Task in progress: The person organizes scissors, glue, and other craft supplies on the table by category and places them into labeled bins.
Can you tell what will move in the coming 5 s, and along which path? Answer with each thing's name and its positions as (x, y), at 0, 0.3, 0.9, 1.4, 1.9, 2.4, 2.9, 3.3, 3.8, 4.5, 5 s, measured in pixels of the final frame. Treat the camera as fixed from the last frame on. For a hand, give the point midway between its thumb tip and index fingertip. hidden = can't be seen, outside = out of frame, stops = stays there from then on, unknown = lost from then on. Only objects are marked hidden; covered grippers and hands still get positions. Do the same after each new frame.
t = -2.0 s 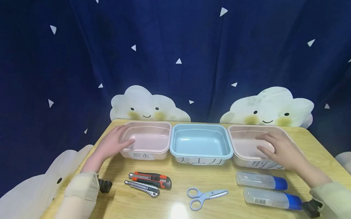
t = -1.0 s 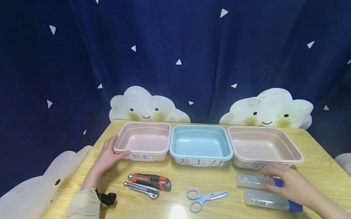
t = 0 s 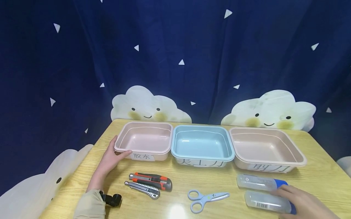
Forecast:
clear glue bottle with blue cap: (274, 204) (273, 203) (257, 185) (228, 161) (205, 146) (182, 133) (172, 132) (160, 131) (149, 132) (152, 138) (152, 141)
right hand: (274, 205) (275, 203) (258, 186) (232, 161) (212, 146) (188, 133) (176, 131) (164, 130) (152, 131) (155, 138) (159, 137)

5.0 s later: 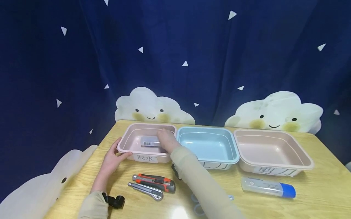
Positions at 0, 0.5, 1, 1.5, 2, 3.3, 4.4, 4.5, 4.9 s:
right hand: (162, 138) (164, 137) (169, 135) (182, 137) (202, 142) (244, 173) (267, 188) stops

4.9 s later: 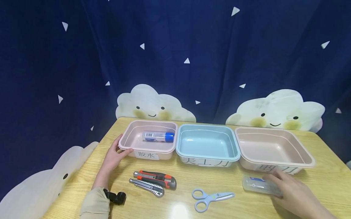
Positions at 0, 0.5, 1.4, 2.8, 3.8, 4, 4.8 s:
clear glue bottle with blue cap: (268, 187) (268, 188) (245, 175) (198, 152) (172, 139) (169, 138) (156, 137)
right hand: (267, 188) (272, 189) (251, 176) (203, 151) (177, 138) (174, 136) (161, 135)

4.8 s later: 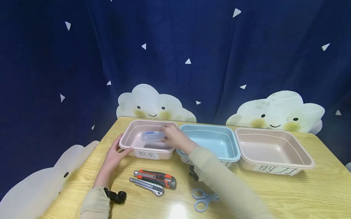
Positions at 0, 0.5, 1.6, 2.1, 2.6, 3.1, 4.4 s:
clear glue bottle with blue cap: (157, 136) (153, 140) (154, 145) stops
right hand: (162, 135) (156, 138) (159, 144) (158, 146) (158, 163) (163, 176) (172, 181)

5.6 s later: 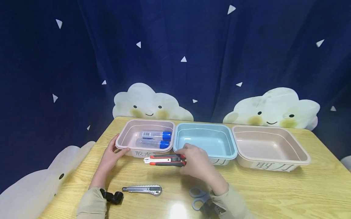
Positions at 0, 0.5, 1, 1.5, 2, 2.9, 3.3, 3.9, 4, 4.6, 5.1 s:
red and black utility knife: (166, 160) (173, 153) (185, 143) (193, 139) (199, 138) (201, 143) stops
right hand: (180, 162) (186, 155) (197, 146) (205, 141) (211, 141) (211, 144) (214, 143) (213, 145) (213, 144) (209, 139) (199, 139)

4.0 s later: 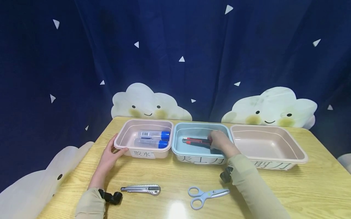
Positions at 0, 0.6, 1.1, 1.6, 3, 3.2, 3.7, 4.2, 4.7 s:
silver utility knife: (141, 189) (141, 189) (141, 189) (141, 189) (141, 189) (141, 189) (142, 190) (150, 191) (159, 185)
right hand: (211, 144) (207, 138) (198, 139) (187, 145) (154, 185) (154, 189) (155, 191) (165, 195) (175, 189)

